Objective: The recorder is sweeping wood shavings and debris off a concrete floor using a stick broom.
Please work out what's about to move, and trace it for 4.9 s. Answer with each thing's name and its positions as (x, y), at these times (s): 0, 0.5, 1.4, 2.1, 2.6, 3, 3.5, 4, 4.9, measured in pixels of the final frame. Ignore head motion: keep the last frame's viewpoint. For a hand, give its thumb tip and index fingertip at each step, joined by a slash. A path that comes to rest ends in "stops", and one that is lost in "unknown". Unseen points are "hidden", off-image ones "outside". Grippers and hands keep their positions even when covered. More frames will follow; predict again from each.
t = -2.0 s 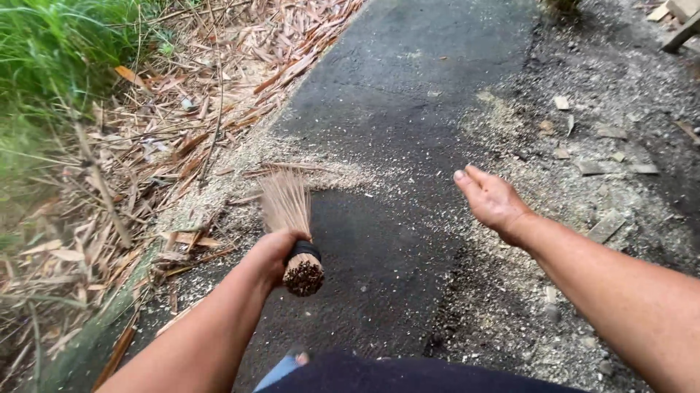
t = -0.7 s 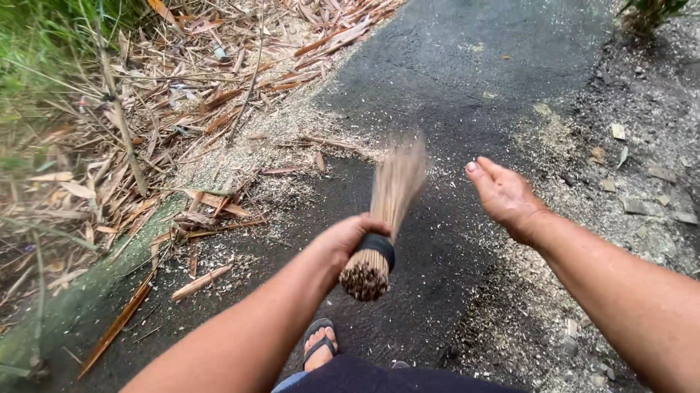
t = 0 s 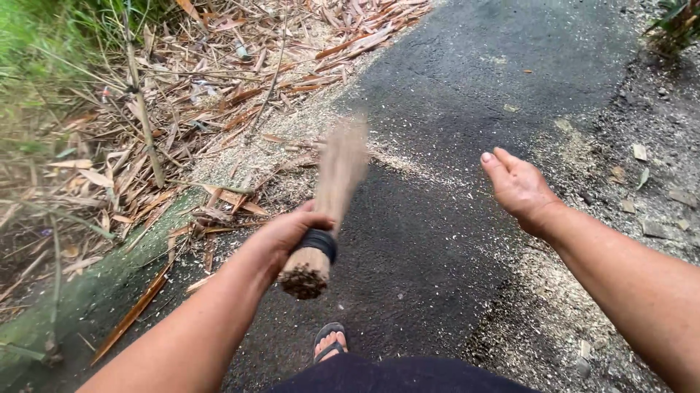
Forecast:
stick broom with black band: (326, 216) (344, 243) (382, 254) (450, 210) (325, 198) (361, 205) (256, 196) (346, 197) (356, 183)
pile of pale wood shavings: (301, 151) (301, 151) (301, 151) (301, 151) (303, 137) (270, 132) (265, 123) stops
left hand: (333, 224)/(330, 201) (343, 253)/(343, 254) (381, 263)/(378, 266) (445, 217)/(449, 216) (325, 204)/(325, 207) (357, 218)/(348, 200) (266, 199)/(265, 199) (342, 201)/(344, 199) (362, 197)/(357, 180)
right hand: (482, 158)/(496, 150) (479, 168)/(490, 162) (516, 172)/(525, 165) (515, 163)/(524, 155) (486, 168)/(495, 162) (453, 152)/(466, 144) (432, 155)/(444, 148) (395, 148)/(407, 138) (406, 130)/(419, 120)

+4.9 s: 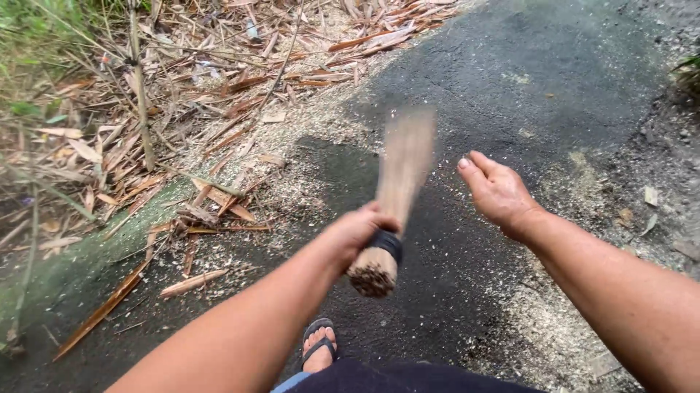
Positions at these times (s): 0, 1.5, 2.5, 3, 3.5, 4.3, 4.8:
stick broom with black band: (392, 210) (348, 193) (343, 136) (355, 152) (378, 220) (413, 252) (265, 202)
pile of pale wood shavings: (301, 128) (301, 128) (301, 99) (281, 131) stops
left hand: (397, 227)/(392, 205) (347, 200)/(347, 206) (344, 136)/(346, 144) (382, 157)/(350, 151) (382, 234)/(379, 233) (411, 265)/(408, 262) (269, 209)/(271, 211)
right hand: (461, 167)/(472, 155) (504, 182)/(514, 173) (475, 163)/(489, 154) (473, 157)/(485, 148) (501, 198)/(511, 185) (511, 197)/(520, 177) (446, 225)/(456, 205)

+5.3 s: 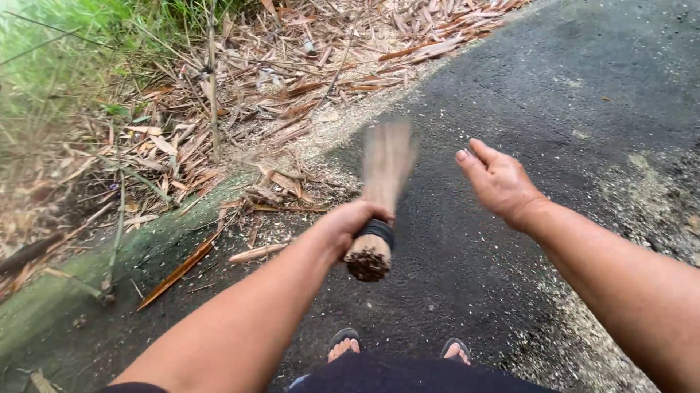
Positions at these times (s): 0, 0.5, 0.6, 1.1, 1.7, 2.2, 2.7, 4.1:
stick broom with black band: (380, 205) (311, 178) (297, 173) (441, 236) (313, 194) (406, 242) (279, 199) (418, 219)
left hand: (388, 214)/(382, 206) (322, 170)/(325, 172) (323, 177)/(320, 180) (438, 240)/(436, 243) (325, 206)/(317, 197) (407, 249)/(407, 242) (285, 194)/(288, 198) (419, 227)/(417, 216)
right hand: (457, 157)/(470, 140) (491, 182)/(504, 167) (492, 177)/(506, 161) (513, 179)/(527, 165) (536, 185)/(546, 170) (503, 185)/(516, 166) (448, 211)/(461, 190) (468, 198)/(487, 181)

